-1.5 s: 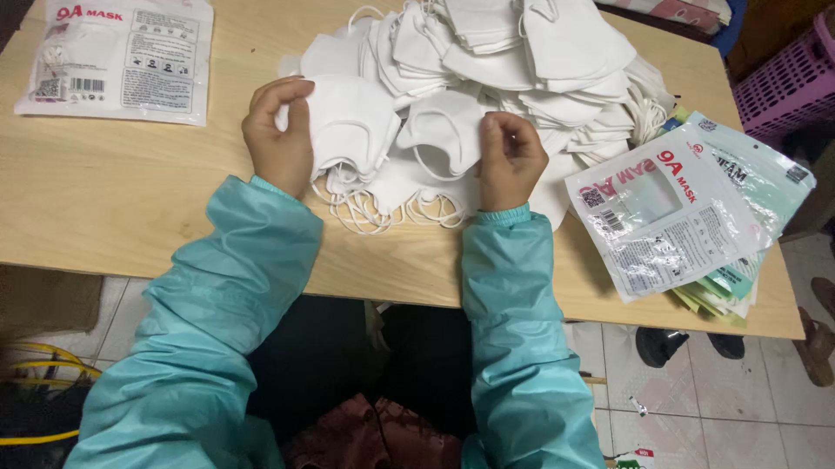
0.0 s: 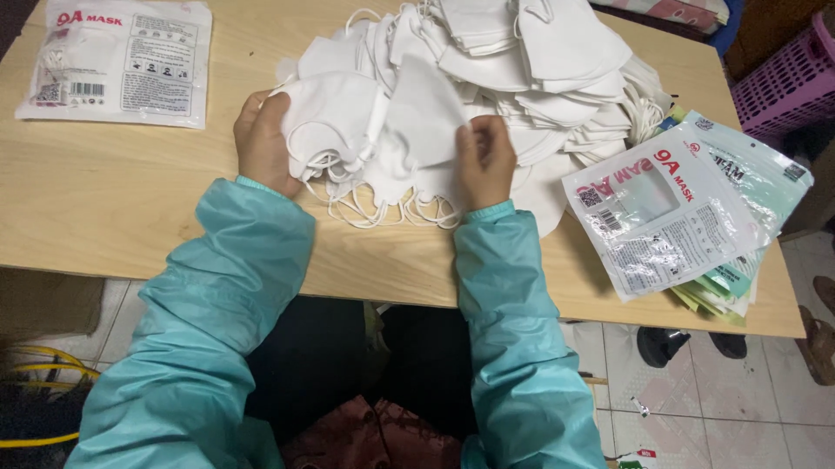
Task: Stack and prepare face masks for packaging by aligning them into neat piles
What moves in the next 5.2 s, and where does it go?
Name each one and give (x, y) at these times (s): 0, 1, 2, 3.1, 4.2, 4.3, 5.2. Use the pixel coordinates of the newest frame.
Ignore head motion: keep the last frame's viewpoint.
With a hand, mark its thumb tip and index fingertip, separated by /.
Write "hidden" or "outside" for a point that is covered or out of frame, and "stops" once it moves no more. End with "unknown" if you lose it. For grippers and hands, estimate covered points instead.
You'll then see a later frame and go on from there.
stack of white face masks: (331, 124) (334, 124) (350, 141) (354, 152) (373, 161) (375, 161) (382, 161)
white folded face mask: (425, 115) (337, 111) hidden hidden hidden hidden hidden
white folded face mask: hidden hidden hidden (441, 122) (375, 152) (376, 151) (385, 153)
white folded face mask: hidden hidden hidden hidden (445, 152) (445, 152) (477, 145)
left hand: (284, 96)/(285, 99) (289, 96)/(291, 92) (310, 100)/(308, 94) (321, 107)/(317, 98) (349, 129)/(344, 134) (351, 130)/(340, 140) (347, 128)/(363, 118)
right hand: (465, 127)/(469, 126) (400, 175)/(414, 151) (425, 137)/(424, 132) (473, 128)/(473, 124) (466, 159)/(477, 138) (469, 157)/(475, 144) (538, 114)/(542, 117)

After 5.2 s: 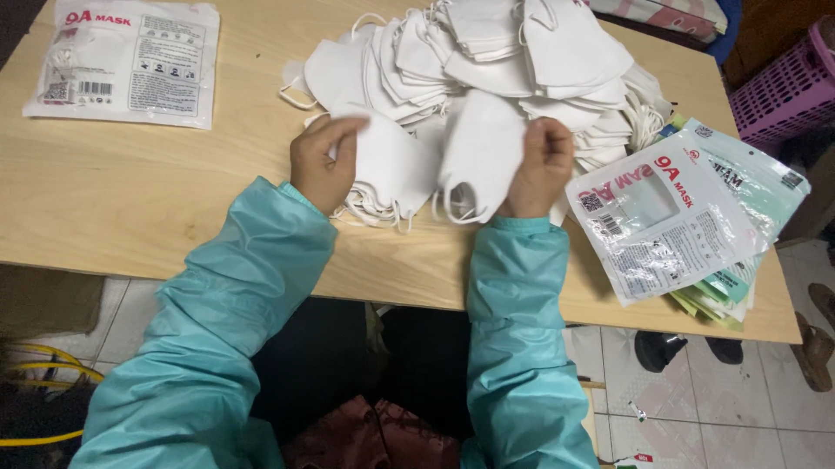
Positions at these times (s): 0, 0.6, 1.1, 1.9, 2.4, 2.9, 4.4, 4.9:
stack of white face masks: (386, 164) (387, 170) (368, 154) (384, 159) (383, 166) (381, 169) (385, 165) (375, 161)
white folded face mask: (480, 150) (392, 160) (369, 141) hidden hidden hidden hidden hidden
left hand: (352, 131)/(367, 122) (359, 132)/(364, 131) (324, 108)/(332, 118) (349, 124)/(351, 111) (374, 141)/(367, 116) (369, 134)/(370, 121) (368, 135)/(374, 120) (341, 118)/(363, 130)
right hand: (541, 120)/(544, 123) (444, 132)/(447, 127) (429, 153)/(436, 139) (435, 140)/(432, 124) (426, 142)/(426, 129) (423, 146)/(426, 126) (498, 121)/(503, 110) (449, 135)/(454, 121)

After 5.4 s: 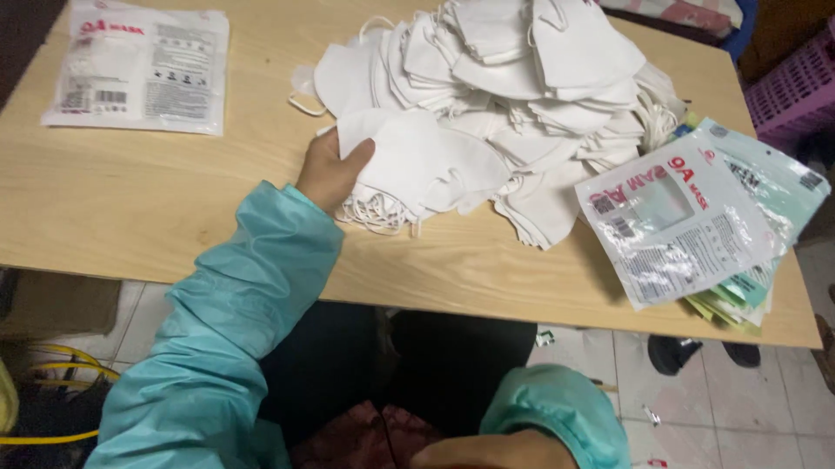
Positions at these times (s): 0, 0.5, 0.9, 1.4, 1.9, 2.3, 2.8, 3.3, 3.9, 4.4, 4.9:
stack of white face masks: (389, 164) (390, 160) (395, 164) (391, 165) (371, 138) (374, 145) (365, 137) (366, 137) (391, 146) (393, 153) (388, 154)
white folded face mask: hidden hidden hidden hidden hidden hidden (470, 139) (475, 124) (397, 142) (398, 149) (390, 150)
white folded face mask: hidden hidden hidden hidden hidden hidden hidden hidden hidden (468, 152) (477, 115)
left hand: (375, 140)/(375, 130) (365, 142)/(377, 130) (382, 148)/(378, 133) (365, 120)/(374, 124) (320, 106)/(336, 91) (328, 110)/(345, 96) (337, 114)/(340, 105) (336, 110)/(331, 110) (366, 128)/(362, 119) (362, 138)/(363, 117) (369, 129)/(371, 129)
right hand: (428, 297)/(425, 274) (494, 220)/(511, 205) (492, 169)/(497, 164) (448, 144)/(447, 132) (434, 164)/(433, 153) (404, 169)/(420, 136) (516, 122)/(529, 105) (501, 132)/(499, 129) (438, 144)/(456, 124) (493, 147)/(508, 133) (525, 127)/(526, 121)

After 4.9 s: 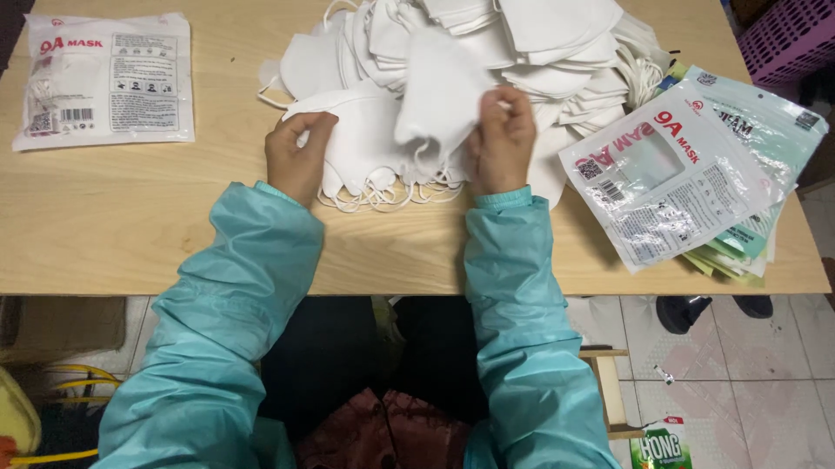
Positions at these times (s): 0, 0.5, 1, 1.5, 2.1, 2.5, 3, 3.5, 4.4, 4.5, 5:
stack of white face masks: (355, 143) (366, 153) (361, 151) (375, 155) (372, 156) (371, 156) (372, 154) (363, 148) (369, 152) stops
white folded face mask: (441, 91) (368, 145) (361, 143) hidden hidden hidden hidden hidden hidden hidden hidden
white folded face mask: hidden (437, 129) (460, 97) (375, 147) (375, 148) (368, 151) hidden hidden hidden hidden hidden
white folded face mask: hidden hidden hidden hidden (440, 130) (449, 88) (374, 141) (364, 136) hidden hidden hidden
white folded face mask: hidden hidden hidden hidden hidden hidden hidden (439, 124) (372, 138) (370, 136) (369, 147)
left hand: (332, 119)/(334, 119) (341, 127)/(341, 126) (333, 125)/(333, 124) (352, 124)/(347, 126) (341, 130)/(337, 116) (346, 131)/(349, 124) (346, 128)/(345, 125) (331, 123)/(335, 114) (327, 118)/(324, 144) (318, 114)/(330, 112) (351, 134)/(345, 112)
right hand: (492, 98)/(492, 92) (456, 115)/(472, 91) (510, 99)/(517, 96) (415, 126)/(417, 117) (462, 123)/(465, 119) (507, 95)/(512, 91) (451, 117)/(456, 98) (481, 112)/(487, 112) (414, 127)/(421, 123) (424, 125)/(429, 115) (408, 128)/(409, 125)

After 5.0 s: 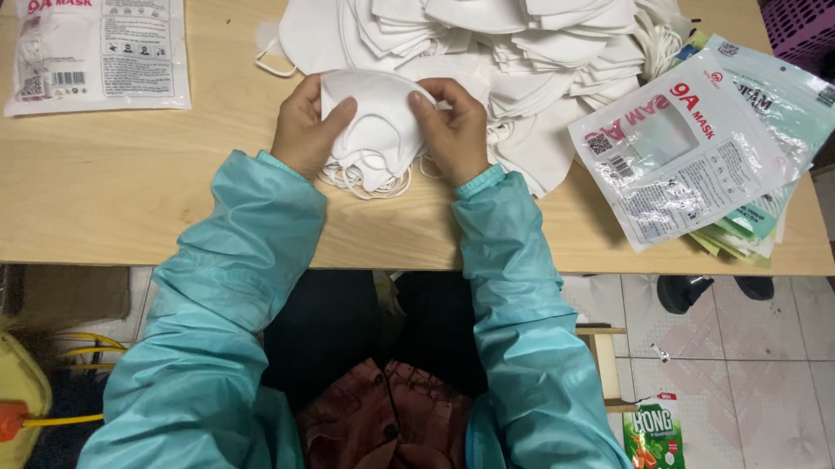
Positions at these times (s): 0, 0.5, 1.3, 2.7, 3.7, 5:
stack of white face masks: (373, 125) (373, 125) (374, 122) (372, 142) (372, 127) (374, 127)
white folded face mask: hidden hidden hidden (398, 86) (373, 118) hidden
left hand: (354, 101)/(348, 77) (344, 105)/(355, 96) (346, 97)/(348, 89) (340, 90)/(354, 88) (328, 94)/(344, 92) (346, 104)/(343, 68)
right hand: (415, 95)/(416, 92) (462, 96)/(469, 85) (454, 76)/(460, 66) (446, 76)/(455, 79) (480, 83)/(479, 80) (526, 67)/(528, 69)

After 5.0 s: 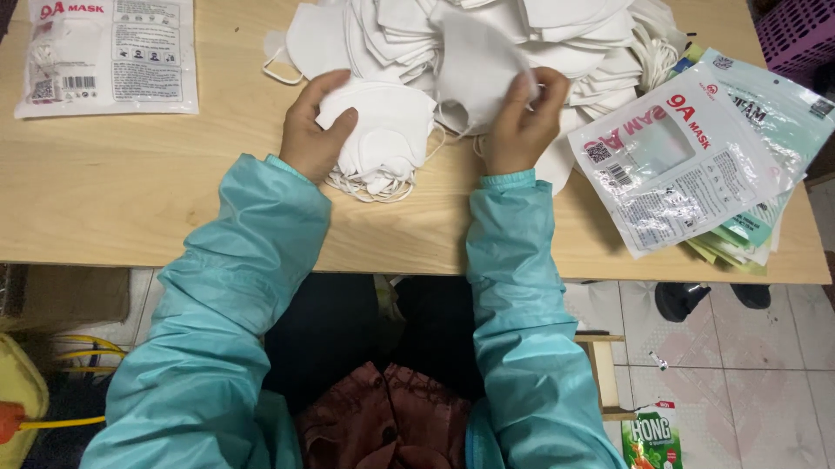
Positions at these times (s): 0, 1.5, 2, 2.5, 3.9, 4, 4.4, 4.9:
stack of white face masks: (381, 133) (364, 133) (436, 115) (427, 158) stops
white folded face mask: (478, 72) (325, 80) (334, 92) (350, 108) hidden hidden hidden hidden
left hand: (351, 111)/(348, 76) (304, 77)/(315, 71) (300, 75)/(303, 63) (310, 99)/(325, 78) (325, 83)/(325, 72) (323, 82)/(331, 79) (322, 83)/(321, 76) (253, 82)/(253, 60)
right hand: (526, 77)/(528, 79) (371, 157)/(392, 109) (454, 108)/(500, 59) (484, 86)/(493, 77) (439, 92)/(442, 85) (436, 92)/(437, 75) (424, 96)/(425, 94) (477, 77)/(491, 77)

